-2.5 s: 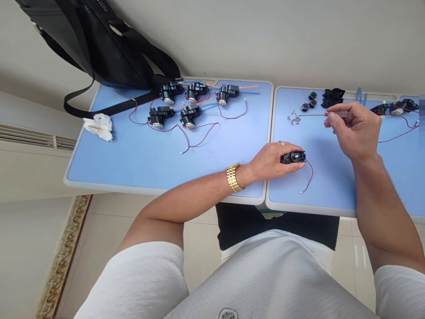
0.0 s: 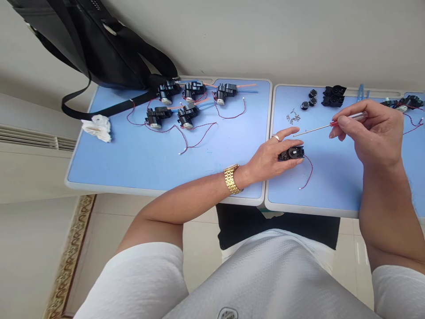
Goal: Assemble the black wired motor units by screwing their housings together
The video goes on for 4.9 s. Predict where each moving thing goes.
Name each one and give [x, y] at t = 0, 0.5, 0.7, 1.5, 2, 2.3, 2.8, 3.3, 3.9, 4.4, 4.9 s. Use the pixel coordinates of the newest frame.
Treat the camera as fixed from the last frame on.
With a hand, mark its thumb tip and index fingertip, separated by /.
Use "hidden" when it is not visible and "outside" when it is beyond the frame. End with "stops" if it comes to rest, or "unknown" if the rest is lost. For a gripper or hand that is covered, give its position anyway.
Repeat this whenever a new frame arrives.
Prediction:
clear-handled screwdriver: [331, 125] [336, 125] [337, 126] [334, 128] [334, 129] [336, 127] [357, 144] [343, 149] [329, 155] stops
right hand: [334, 118]/[335, 123] [341, 120]/[340, 122] [342, 122]/[342, 123] [337, 122]/[338, 125] [338, 124]/[337, 127] [342, 124]/[340, 124] [350, 144]/[359, 142] unknown

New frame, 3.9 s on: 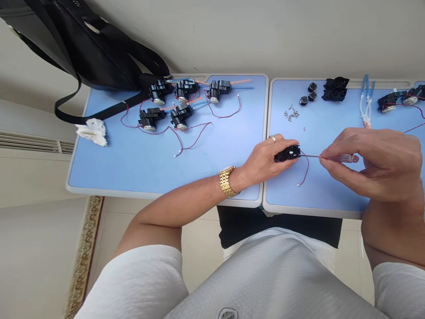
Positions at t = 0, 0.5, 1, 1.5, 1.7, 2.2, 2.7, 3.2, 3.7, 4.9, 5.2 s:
right hand: [323, 160]/[322, 169] [325, 158]/[321, 167] [320, 155]/[336, 160] [320, 152]/[335, 157] [320, 154]/[328, 154] [320, 148]/[334, 153] [320, 149]/[336, 156] [324, 150]/[326, 153] [324, 152]/[320, 149] [318, 148]/[336, 153] [327, 149]/[325, 148]

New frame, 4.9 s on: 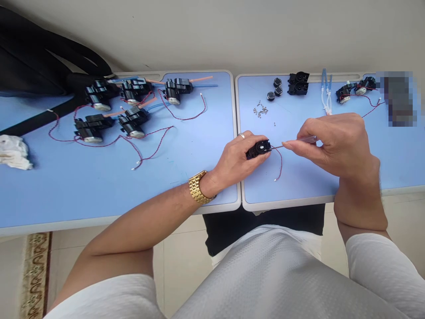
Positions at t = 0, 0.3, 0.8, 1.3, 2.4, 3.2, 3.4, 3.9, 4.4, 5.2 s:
right hand: [283, 142]/[303, 145] [291, 142]/[290, 142] [285, 142]/[298, 142] [284, 140]/[298, 143] [289, 143]/[288, 142] [288, 143]/[288, 144] [281, 143]/[295, 145] [287, 141]/[285, 140] [280, 141]/[294, 139] [284, 144]/[296, 142]

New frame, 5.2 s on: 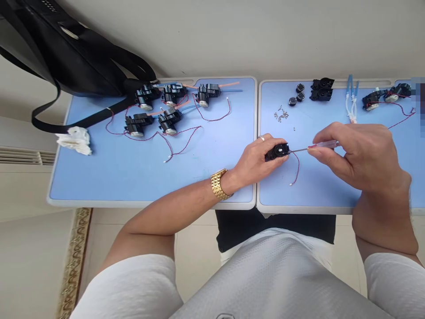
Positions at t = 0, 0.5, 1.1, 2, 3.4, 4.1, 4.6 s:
clear-handled screwdriver: [313, 147] [312, 147] [312, 147] [312, 146] [311, 147] [311, 147] [321, 124]
right hand: [307, 149]/[317, 147] [306, 145]/[325, 150] [305, 146]/[325, 150] [308, 148]/[310, 142] [310, 149]/[312, 147] [309, 147]/[319, 147] [324, 122]/[322, 127]

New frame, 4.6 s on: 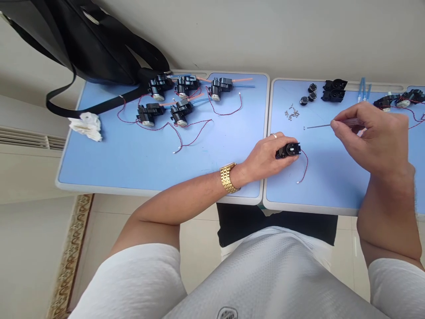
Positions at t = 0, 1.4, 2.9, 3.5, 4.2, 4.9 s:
clear-handled screwdriver: [334, 124] [332, 132] [335, 136] [330, 137] [335, 135] [336, 135]
small silver screw: [304, 128] [297, 136] hidden hidden hidden hidden
right hand: [338, 121]/[336, 127] [340, 126]/[335, 133] [341, 133]/[342, 140] [335, 137]/[336, 140] [341, 133]/[343, 138] [342, 133]/[344, 139]

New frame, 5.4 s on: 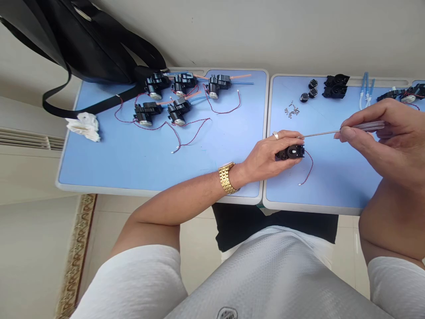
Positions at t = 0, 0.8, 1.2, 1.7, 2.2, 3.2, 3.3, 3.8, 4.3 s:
clear-handled screwdriver: [341, 131] [340, 132] [339, 132] [338, 133] [347, 133] [329, 142] stops
small silver screw: hidden [298, 138] [298, 138] [298, 138] [298, 138] [290, 147] [290, 147] hidden hidden
left hand: [302, 164]/[307, 145] [300, 164]/[307, 145] [300, 163]/[306, 145] [300, 162]/[305, 146] [298, 159]/[299, 145] [302, 165]/[300, 151] stops
right hand: [343, 130]/[346, 131] [345, 130]/[347, 134] [344, 130]/[347, 134] [343, 132]/[345, 137] [350, 130]/[354, 136] [335, 139]/[335, 145] stops

